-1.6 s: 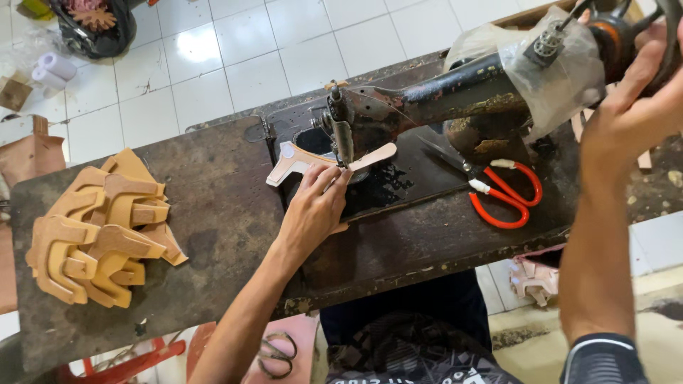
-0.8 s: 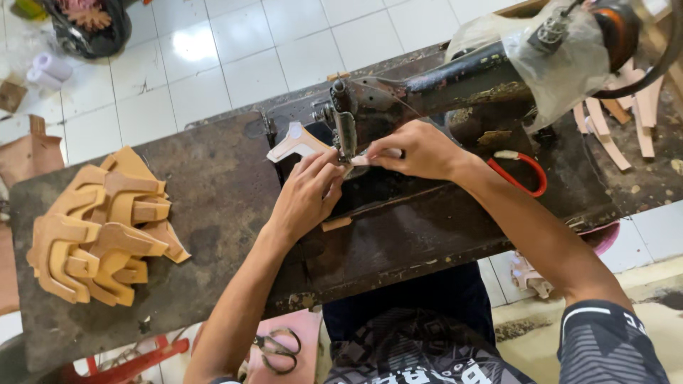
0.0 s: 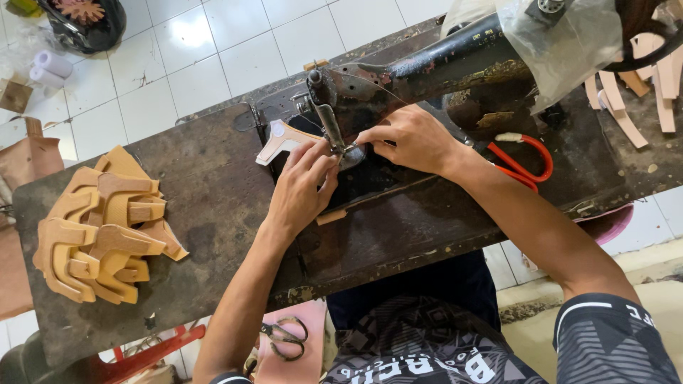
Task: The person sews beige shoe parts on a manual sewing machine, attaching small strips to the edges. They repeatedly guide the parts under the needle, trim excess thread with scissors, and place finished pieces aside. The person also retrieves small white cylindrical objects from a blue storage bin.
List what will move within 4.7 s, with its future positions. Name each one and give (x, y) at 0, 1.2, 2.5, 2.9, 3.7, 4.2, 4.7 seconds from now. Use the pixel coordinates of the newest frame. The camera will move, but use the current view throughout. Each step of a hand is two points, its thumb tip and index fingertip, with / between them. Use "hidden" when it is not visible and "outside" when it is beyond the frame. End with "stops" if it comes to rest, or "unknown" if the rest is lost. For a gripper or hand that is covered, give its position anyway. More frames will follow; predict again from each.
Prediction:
beige Y-shaped shoe part with long strap: (299, 142) (340, 177) (341, 172) (340, 167) (374, 161) (373, 172) (373, 165)
left hand: (333, 172)/(334, 161) (337, 175)/(338, 159) (334, 167)/(332, 161) (334, 166)/(332, 160) (340, 166)/(334, 163) (329, 157)/(321, 147) (326, 154)/(324, 147)
right hand: (373, 146)/(361, 141) (352, 118)/(343, 64) (360, 119)/(358, 123) (352, 117)/(348, 85) (352, 117)/(341, 95) (365, 118)/(364, 122) (367, 118)/(364, 120)

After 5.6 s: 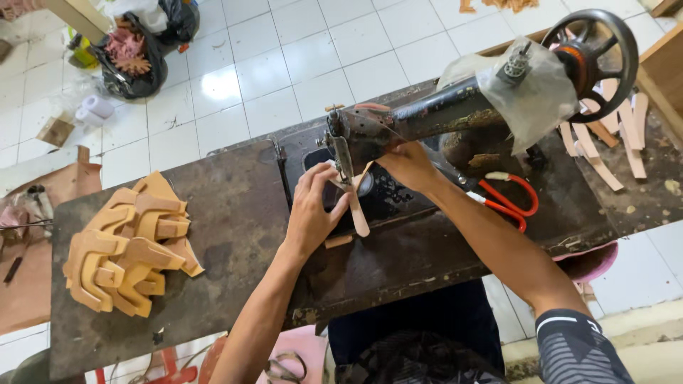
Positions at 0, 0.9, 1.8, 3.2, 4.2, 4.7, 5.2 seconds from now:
beige Y-shaped shoe part with long strap: (353, 190) (350, 192) (348, 190) (352, 142) (303, 155) (276, 197) (293, 246)
left hand: (346, 195)/(334, 177) (347, 200)/(338, 177) (353, 209)/(336, 177) (345, 196)/(337, 176) (342, 195)/(336, 179) (343, 209)/(335, 189) (360, 217)/(344, 195)
right hand: (371, 154)/(372, 161) (366, 155)/(358, 144) (368, 203)/(360, 193) (368, 204)/(359, 193) (366, 159)/(358, 154) (363, 161)/(361, 167) (363, 161)/(357, 162)

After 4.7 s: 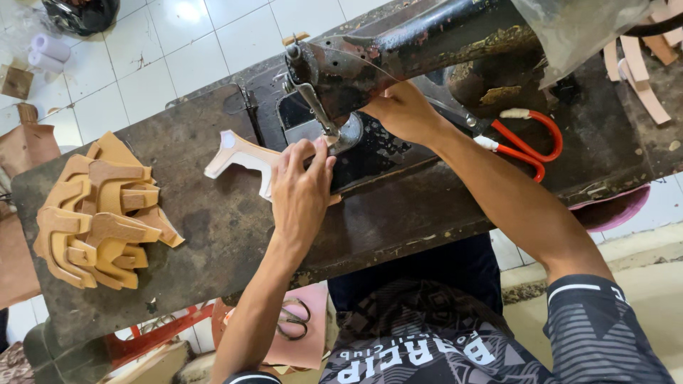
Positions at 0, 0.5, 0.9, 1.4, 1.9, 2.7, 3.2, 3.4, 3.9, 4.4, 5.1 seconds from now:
beige Y-shaped shoe part with long strap: (253, 153) (278, 207) (347, 203) (348, 191) (343, 176) (329, 153) (324, 150) (316, 140) (305, 127) (297, 120) (289, 113)
left hand: (332, 161)/(320, 138) (351, 169)/(331, 144) (352, 173)/(339, 150) (342, 170)/(335, 143) (341, 154)/(317, 132) (331, 135)/(309, 119) (351, 157)/(317, 134) (337, 154)/(310, 126) (326, 143)/(311, 114) (325, 141)/(314, 111) (55, 207)/(34, 188)
right hand: (352, 100)/(351, 107) (352, 100)/(346, 102) (350, 104)/(353, 110) (360, 149)/(346, 138) (363, 148)/(347, 136) (366, 147)/(346, 136) (366, 147)/(346, 135) (365, 147)/(346, 135) (365, 144)/(353, 132) (365, 132)/(359, 125) (368, 119)/(369, 112)

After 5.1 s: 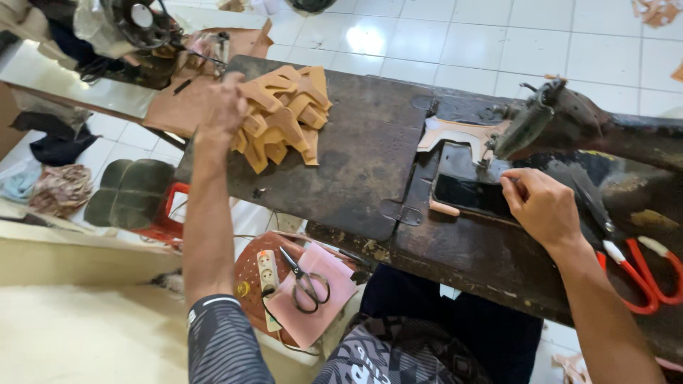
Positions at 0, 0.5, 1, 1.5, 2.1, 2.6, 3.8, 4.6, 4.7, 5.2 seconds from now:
beige U-shaped shoe part: hidden (485, 218) (493, 209) (470, 201) (457, 226) (489, 200) (505, 229) (516, 207) (518, 207) (524, 202)
left hand: (243, 89)/(244, 69) (458, 195)/(461, 177) (445, 187)/(463, 181) (475, 213)/(459, 180) (472, 193)/(465, 204) (481, 213)/(481, 186) (458, 220)/(463, 211) (463, 201)/(465, 193) stops
right hand: (503, 179)/(508, 174) (467, 199)/(468, 186) (501, 181)/(473, 189) (481, 208)/(481, 195) (474, 229)/(465, 219) (487, 220)/(486, 203) (479, 202)/(485, 189) (514, 150)/(550, 91) (518, 150)/(553, 92) (510, 157)/(506, 153)

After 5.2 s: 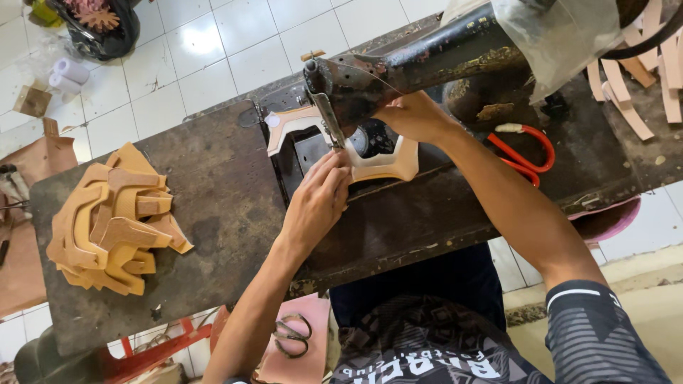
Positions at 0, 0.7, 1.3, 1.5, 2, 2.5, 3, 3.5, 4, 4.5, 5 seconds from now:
beige Y-shaped shoe part with long strap: (298, 117) (298, 117) (299, 90) (324, 70) (293, 53) (382, 203) (410, 187) (373, 200) (380, 208) (380, 213) (382, 217)
beige U-shaped shoe part: (385, 167) (382, 156) (375, 156) stops
red-handled scissors: (494, 146) (494, 146) (439, 160) (412, 151) (423, 141) (469, 146) stops
left hand: (347, 178)/(347, 170) (340, 168)/(339, 158) (309, 105)/(308, 93) (305, 102)/(299, 82) (287, 80)/(283, 79) (369, 207)/(370, 198) (378, 217)/(372, 192) (377, 219)/(370, 213) (380, 211)/(367, 206) (379, 214)/(370, 193) (370, 190)/(344, 166)
right hand: (366, 111)/(363, 108) (428, 153)/(428, 125) (428, 177)/(446, 151) (393, 173)/(424, 146) (413, 165)/(442, 146) (403, 215)/(402, 170) (421, 183)/(446, 150) (402, 208)/(403, 173) (404, 200)/(404, 182) (405, 204)/(404, 188) (399, 228)/(410, 209)

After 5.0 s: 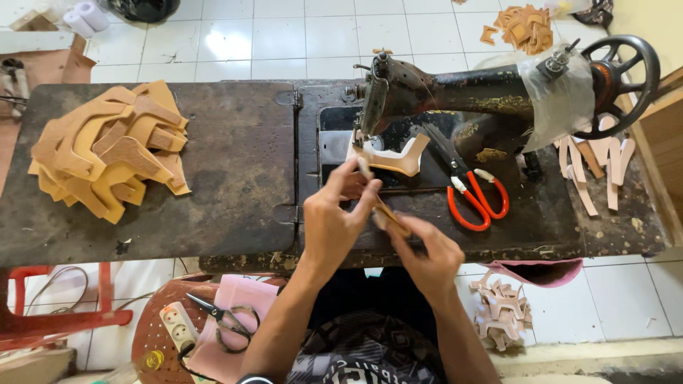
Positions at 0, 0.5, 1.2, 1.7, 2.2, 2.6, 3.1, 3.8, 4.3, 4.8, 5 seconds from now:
beige Y-shaped shoe part with long strap: (385, 209) (393, 242) (393, 250) (392, 259) (358, 253) (359, 253) (357, 258) (331, 254) (353, 226) (410, 231) (491, 250)
red-handled scissors: (463, 179) (463, 179) (423, 232) (424, 244) (425, 244) (420, 243) (415, 255) (424, 258) (460, 185) stops
left hand: (378, 187)/(361, 160) (371, 194)/(378, 177) (372, 199)/(378, 192) (376, 206)/(382, 201) (371, 203)/(370, 187) (373, 205)/(373, 195) (376, 212)/(377, 201) (369, 216)/(370, 204) (356, 175)/(354, 150) (394, 182)/(384, 159) (427, 201)/(423, 172)
right hand: (388, 233)/(403, 218) (449, 212)/(462, 197) (401, 240)/(426, 216) (398, 250)/(420, 222) (427, 244)/(406, 255) (404, 245)/(401, 238) (395, 261)/(396, 245) (399, 264)/(410, 253) (449, 195)/(469, 179) (385, 255)/(391, 243) (473, 273)/(469, 267)

